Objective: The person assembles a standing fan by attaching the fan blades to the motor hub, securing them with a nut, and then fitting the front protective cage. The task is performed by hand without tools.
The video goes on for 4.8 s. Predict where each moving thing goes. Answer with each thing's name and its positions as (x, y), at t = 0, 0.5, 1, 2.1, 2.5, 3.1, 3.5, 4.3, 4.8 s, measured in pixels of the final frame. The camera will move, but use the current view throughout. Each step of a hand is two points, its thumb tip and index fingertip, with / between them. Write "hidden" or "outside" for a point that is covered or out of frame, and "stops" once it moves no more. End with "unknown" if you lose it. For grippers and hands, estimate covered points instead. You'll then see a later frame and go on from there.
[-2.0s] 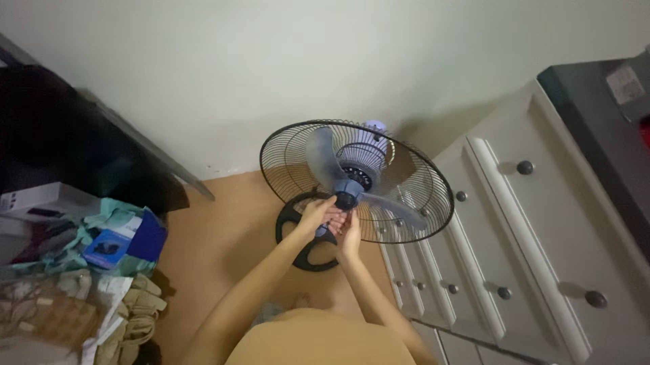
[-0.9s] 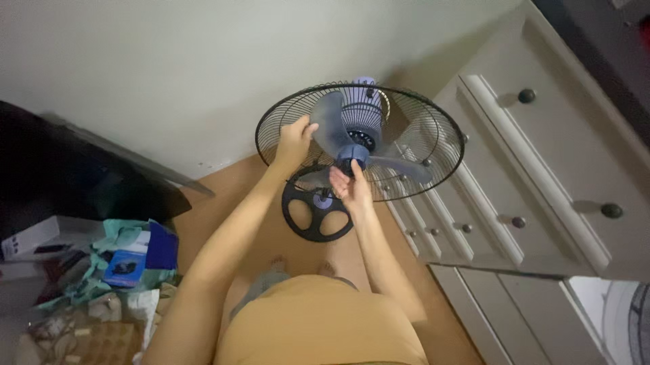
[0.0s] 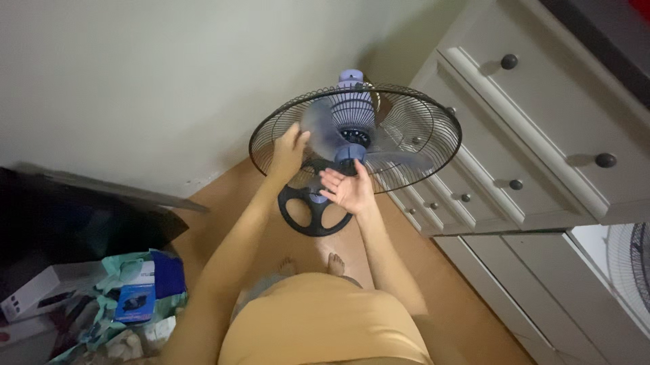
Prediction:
translucent blue fan blades: (350, 154) (346, 155) (347, 158) (340, 160) (347, 158) (345, 154) (337, 159) (356, 167) (371, 173)
black blade nut: (349, 166) (344, 167) (343, 172) (338, 173) (345, 172) (343, 168) (339, 172) (371, 179) (373, 185)
left hand: (307, 133)/(300, 133) (295, 140)/(288, 146) (304, 133)/(293, 142) (307, 141)/(307, 138) (313, 136)/(305, 136) (320, 134)/(310, 131) (296, 146)/(294, 142) (316, 186)/(313, 184) (343, 170)/(335, 168)
right hand: (357, 159)/(327, 170) (346, 162)/(330, 169) (339, 167)/(337, 177) (342, 166)/(325, 180) (339, 165)/(340, 178) (338, 169)/(339, 176) (332, 168)/(334, 181) (366, 183)/(370, 191) (372, 179)/(362, 191)

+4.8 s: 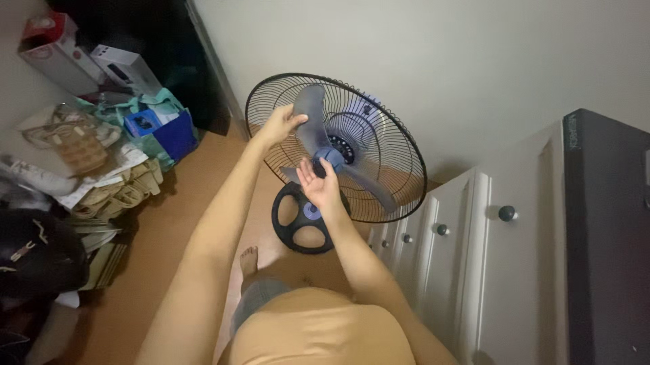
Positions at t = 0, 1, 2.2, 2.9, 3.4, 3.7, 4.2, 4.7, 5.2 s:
translucent blue fan blades: (328, 158) (326, 148) (334, 117) (343, 139) (334, 137) (332, 131) (337, 140) (338, 142) (330, 138)
black blade nut: (321, 167) (321, 157) (333, 147) (336, 145) (326, 147) (335, 150) (334, 154) (329, 153) (322, 147)
left hand: (307, 118)/(306, 116) (274, 117)/(274, 111) (334, 85)/(345, 73) (358, 114)/(363, 108) (343, 114)/(355, 94) (320, 154)/(320, 163) (340, 156)/(342, 164) (337, 156)/(333, 161) (321, 171)/(329, 186)
right hand: (323, 160)/(310, 162) (335, 169)/(322, 173) (334, 136)/(328, 146) (317, 136)/(337, 143) (328, 129)/(343, 142) (338, 113)/(346, 89) (346, 116)/(349, 111) (347, 116)/(352, 110) (349, 218)/(356, 211)

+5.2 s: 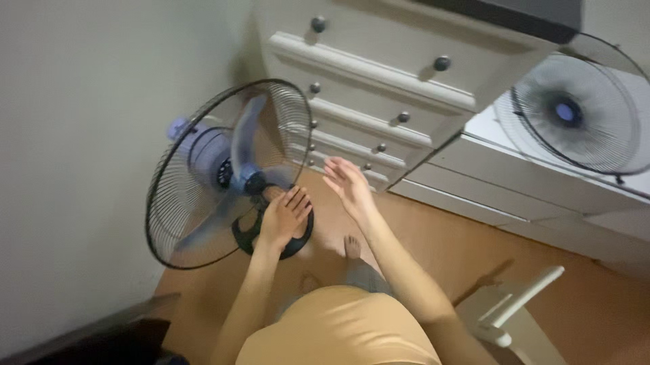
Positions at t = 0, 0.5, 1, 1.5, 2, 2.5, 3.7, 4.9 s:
black wire front fan cage with blue badge: (567, 109) (567, 109) (567, 109) (567, 109) (559, 89) (558, 89) (598, 48) (336, 330)
left hand: (282, 195)/(296, 188) (384, 153)/(400, 150) (507, 126)/(519, 128) (511, 77)/(517, 78) (496, 49)/(487, 43) (525, 39)/(516, 43) (532, 63)/(515, 57) outside
right hand: (344, 165)/(334, 158) (517, 180)/(507, 170) outside outside outside outside/(637, 100) outside (394, 227)/(364, 202)

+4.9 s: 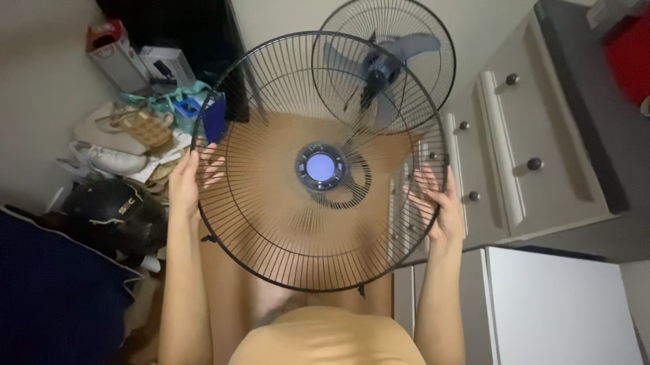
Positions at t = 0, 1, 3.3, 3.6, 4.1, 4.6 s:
black wire front fan cage with blue badge: (320, 166) (322, 196) (329, 73) (333, 75) (338, 80) (352, 56)
left hand: (193, 151)/(205, 142) (238, 205)/(236, 173) unknown
right hand: (429, 192)/(444, 161) (409, 190)/(410, 176) (392, 24)/(395, 28) (420, 53)/(420, 56) (425, 87)/(422, 90) (435, 73)/(435, 67)

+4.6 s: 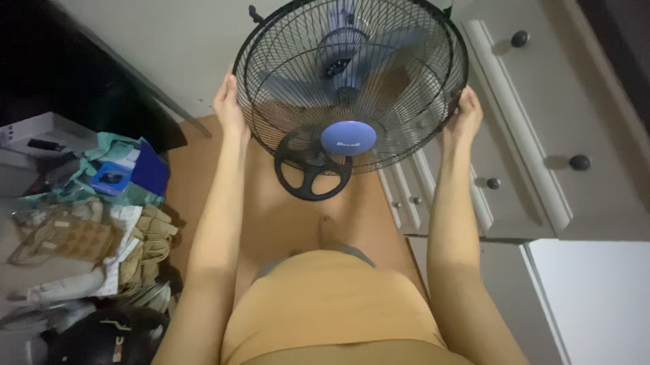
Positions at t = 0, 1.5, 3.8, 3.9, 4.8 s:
black wire front fan cage with blue badge: (350, 91) (349, 83) (378, 114) (376, 128) (347, 122)
right hand: (465, 88)/(460, 79) (461, 74)/(454, 65) (442, 47)/(449, 46) (440, 68)/(451, 80) (456, 134)/(447, 130)

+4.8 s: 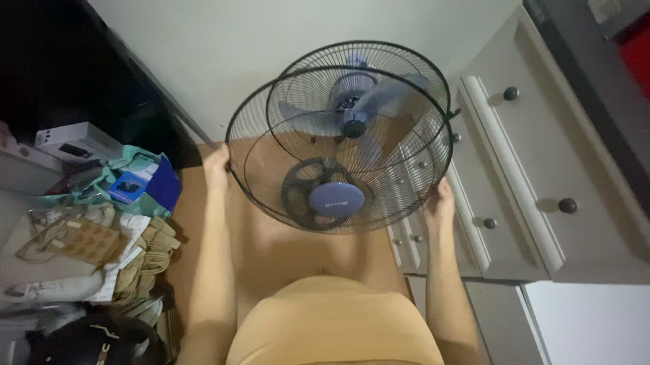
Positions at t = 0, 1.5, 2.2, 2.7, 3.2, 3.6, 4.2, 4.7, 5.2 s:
black wire front fan cage with blue badge: (338, 157) (360, 117) (359, 117) (360, 115) (359, 119) (355, 118) (355, 127) stops
left hand: (225, 147)/(232, 151) (272, 75)/(272, 69) (269, 78)/(270, 75) (270, 73)/(270, 70) (272, 82)/(271, 78) (266, 88)/(263, 83) (255, 111)/(249, 103) (254, 102)/(252, 92) (253, 103)/(257, 98)
right hand: (442, 178)/(433, 174) (448, 139)/(453, 141) (450, 138)/(451, 141) (450, 137)/(452, 141) (449, 139)/(450, 141) (446, 136)/(450, 130) (457, 132)/(461, 123) (453, 129)/(460, 121) (463, 125)/(452, 121)

